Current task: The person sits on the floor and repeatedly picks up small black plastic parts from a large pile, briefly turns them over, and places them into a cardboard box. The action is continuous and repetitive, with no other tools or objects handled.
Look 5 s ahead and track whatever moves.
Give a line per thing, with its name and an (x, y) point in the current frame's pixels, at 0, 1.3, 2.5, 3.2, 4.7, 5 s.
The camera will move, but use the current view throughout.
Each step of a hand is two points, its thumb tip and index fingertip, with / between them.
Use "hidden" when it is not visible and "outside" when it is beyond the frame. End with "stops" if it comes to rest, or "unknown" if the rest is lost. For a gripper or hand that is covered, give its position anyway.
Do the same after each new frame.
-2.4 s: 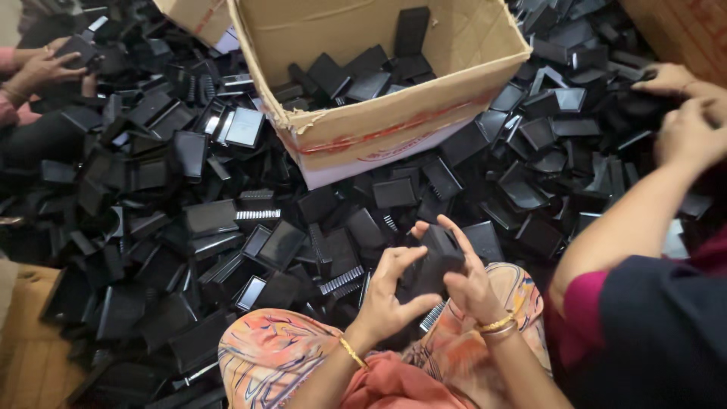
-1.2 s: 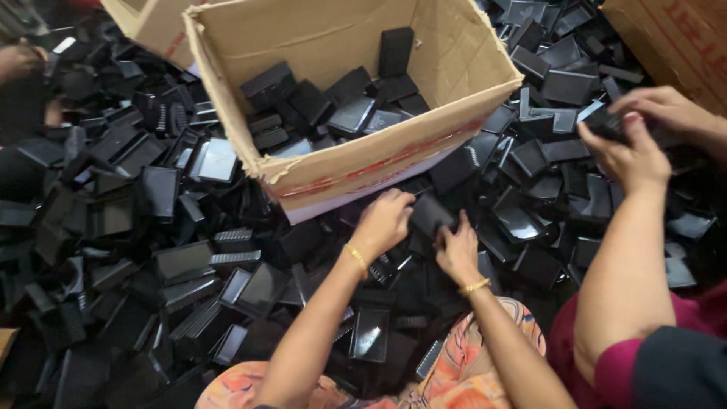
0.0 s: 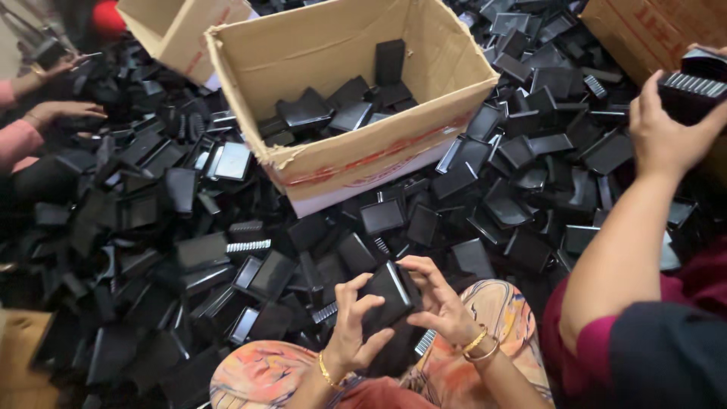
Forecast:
black plastic case: (389, 295) (357, 146) (297, 105) (297, 105) hidden hidden
black plastic case: hidden hidden (492, 271) (467, 260) (294, 114) (299, 119)
black plastic case half: hidden (454, 181) (458, 164) (459, 221) hidden hidden
left hand: (393, 331)/(380, 294) (326, 180)/(334, 149) (467, 201)/(453, 167) (439, 240)/(438, 210) (355, 152)/(338, 129) (429, 252)/(422, 214)
right hand: (407, 324)/(403, 265) (453, 238)/(476, 204) (513, 278)/(523, 238) (485, 277)/(505, 242) (478, 239)/(492, 220) (475, 251)/(493, 236)

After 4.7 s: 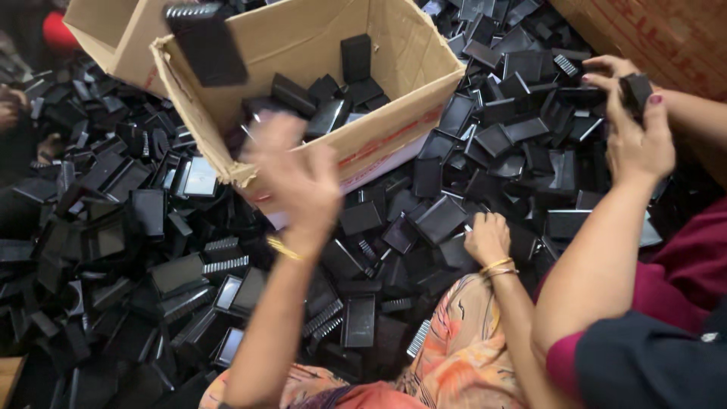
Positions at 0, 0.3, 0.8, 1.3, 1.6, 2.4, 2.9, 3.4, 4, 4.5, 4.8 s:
black plastic case: hidden (469, 224) (414, 277) (406, 300) (403, 297) (397, 293) (247, 84) hidden hidden hidden hidden
black plastic case: hidden hidden hidden hidden hidden (432, 216) (431, 220) (417, 228) (396, 276) (398, 263) (381, 208)
left hand: (324, 155)/(302, 133) (413, 247)/(403, 208) (392, 267)/(387, 263) (382, 305)/(369, 297) (417, 341)/(400, 301) (387, 323)/(378, 283) (380, 208)/(386, 190) (380, 235)/(367, 197) (401, 325)/(386, 268) (387, 294)/(378, 260) (338, 230)/(357, 201)
right hand: (461, 228)/(474, 209) (460, 241)/(477, 225) (419, 289)/(418, 243) (424, 312)/(407, 261) (418, 309)/(422, 259) (421, 286)/(411, 257) (451, 232)/(444, 218) (426, 255)/(429, 222) (415, 309)/(422, 230) (417, 270)/(416, 234) (418, 246)/(423, 217)

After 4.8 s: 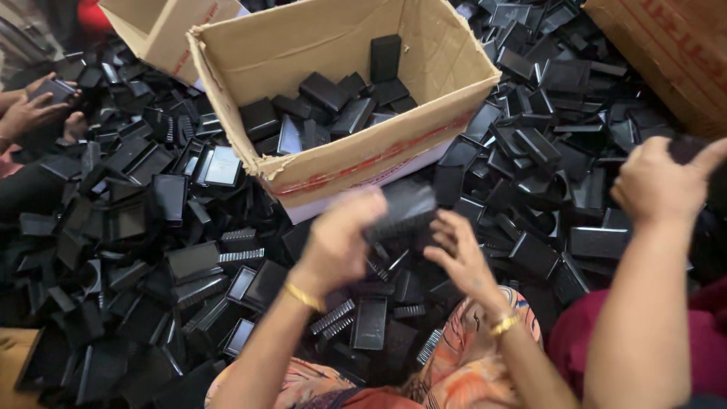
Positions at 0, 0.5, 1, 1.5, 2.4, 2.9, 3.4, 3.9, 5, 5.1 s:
black plastic case: (400, 211) (289, 148) (289, 148) (289, 148) hidden hidden hidden hidden hidden hidden
black plastic case: hidden hidden (400, 248) (424, 243) (403, 276) (394, 238) (317, 141) hidden hidden hidden
black plastic case: hidden hidden hidden hidden hidden hidden (462, 219) (477, 225) (461, 287) (447, 286)
left hand: (357, 231)/(381, 204) (422, 192)/(418, 174) (414, 222)/(407, 189) (415, 280)/(411, 236) (399, 339)/(390, 292) (365, 256)/(372, 229) (434, 219)/(431, 204) (434, 220)/(442, 190) (401, 246)/(415, 210) (409, 250)/(397, 202)
right hand: (433, 252)/(439, 224) (415, 251)/(429, 226) (393, 274)/(409, 261) (425, 288)/(446, 229) (411, 306)/(422, 242) (421, 262)/(429, 236) (443, 234)/(465, 230) (466, 236)/(488, 218) (467, 290)/(484, 251) (453, 293)/(468, 250)

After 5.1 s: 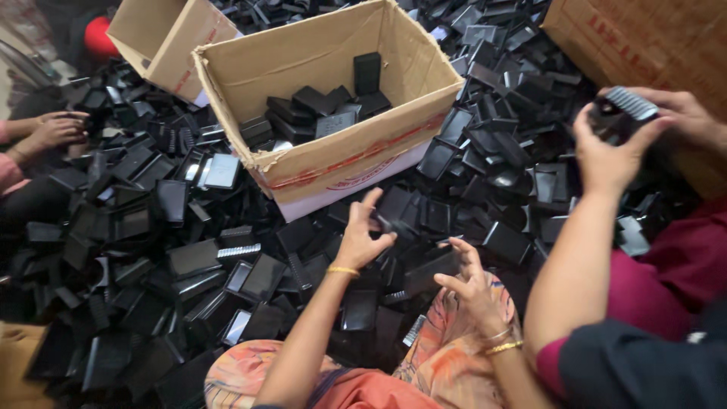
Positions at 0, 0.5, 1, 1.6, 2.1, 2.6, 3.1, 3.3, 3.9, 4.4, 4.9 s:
black plastic case: (432, 273) (395, 273) (394, 272) (334, 162) (342, 90) stops
black plastic case: hidden hidden hidden hidden hidden (458, 250) (469, 261) (478, 264) (434, 274) (411, 280) (404, 289)
black plastic case half: hidden hidden hidden hidden hidden hidden (407, 215) (394, 233) hidden hidden hidden
left hand: (395, 240)/(382, 197) (394, 310)/(388, 271) (393, 314)/(388, 274) (302, 194)/(308, 169) (412, 220)/(408, 191) (382, 231)/(377, 211) (395, 231)/(391, 220) (399, 244)/(394, 232) (409, 293)/(427, 267) (420, 309)/(406, 275) (413, 319)/(403, 287)
right hand: (437, 279)/(449, 240) (410, 301)/(418, 236) (409, 297)/(423, 232) (415, 263)/(433, 226) (438, 265)/(447, 241) (471, 232)/(476, 218) (500, 241)/(484, 235) (511, 243)/(496, 235) (467, 250)/(439, 244) (453, 288)/(431, 253) (541, 142)/(524, 127)

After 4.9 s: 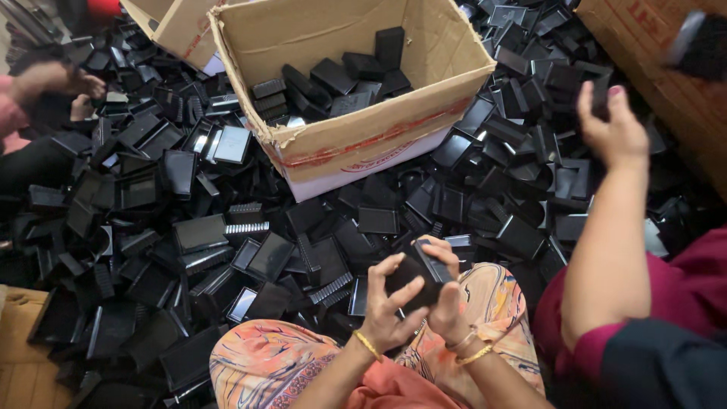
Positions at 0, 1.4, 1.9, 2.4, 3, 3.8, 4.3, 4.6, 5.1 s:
black plastic case: (417, 278) (309, 104) (309, 104) hidden hidden hidden hidden hidden hidden
black plastic case: hidden (495, 219) (397, 242) (312, 103) stops
black plastic case: hidden hidden hidden (456, 241) (401, 259) (392, 204) (302, 58) stops
black plastic case: hidden hidden hidden hidden hidden hidden (460, 190) (465, 208) (458, 218)
black plastic case half: hidden hidden hidden hidden hidden hidden hidden (418, 194) (434, 196)
left hand: (427, 310)/(419, 276) (393, 219)/(392, 196) (393, 253)/(386, 207) (368, 223)/(367, 193) (411, 291)/(391, 248) (356, 209)/(367, 184) (414, 193)/(424, 168) (431, 193)/(419, 171) (421, 225)/(420, 200)
right hand: (574, 133)/(556, 116) (493, 240)/(506, 216) (417, 266)/(421, 222) (455, 253)/(462, 220) (416, 281)/(428, 220) (423, 238)/(433, 209) (447, 223)/(452, 212) (461, 241)/(488, 219) (467, 243)/(477, 215)

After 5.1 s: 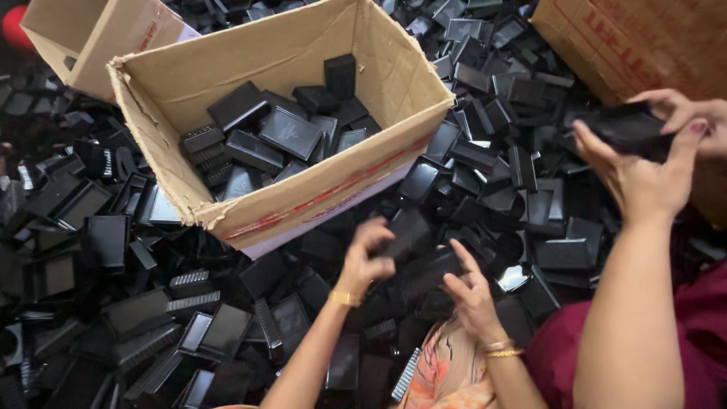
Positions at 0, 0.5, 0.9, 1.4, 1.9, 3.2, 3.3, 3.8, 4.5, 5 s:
black plastic case: (428, 273) (395, 321) (389, 329) (214, 167) (214, 167) (214, 167) hidden hidden hidden hidden
black plastic case: hidden hidden hidden hidden (398, 226) (322, 224) (239, 142) (217, 114) stops
black plastic case half: hidden hidden hidden hidden hidden (420, 284) (448, 286) (481, 291) (488, 287) (475, 293)
left hand: (392, 267)/(390, 238) (393, 344)/(388, 293) (346, 307)/(365, 284) (388, 206)/(389, 199) (424, 250)/(409, 218) (328, 262)/(305, 233) (288, 200)/(266, 175) (404, 258)/(423, 239) (450, 274)/(461, 251) (441, 272)/(448, 234)
right hand: (444, 279)/(452, 244) (411, 304)/(418, 244) (400, 297)/(406, 266) (458, 249)/(472, 234) (460, 249)/(474, 232) (442, 266)/(422, 243) (483, 261)/(449, 242) (513, 273)/(496, 257) (624, 168)/(619, 149) (496, 278)/(495, 248)

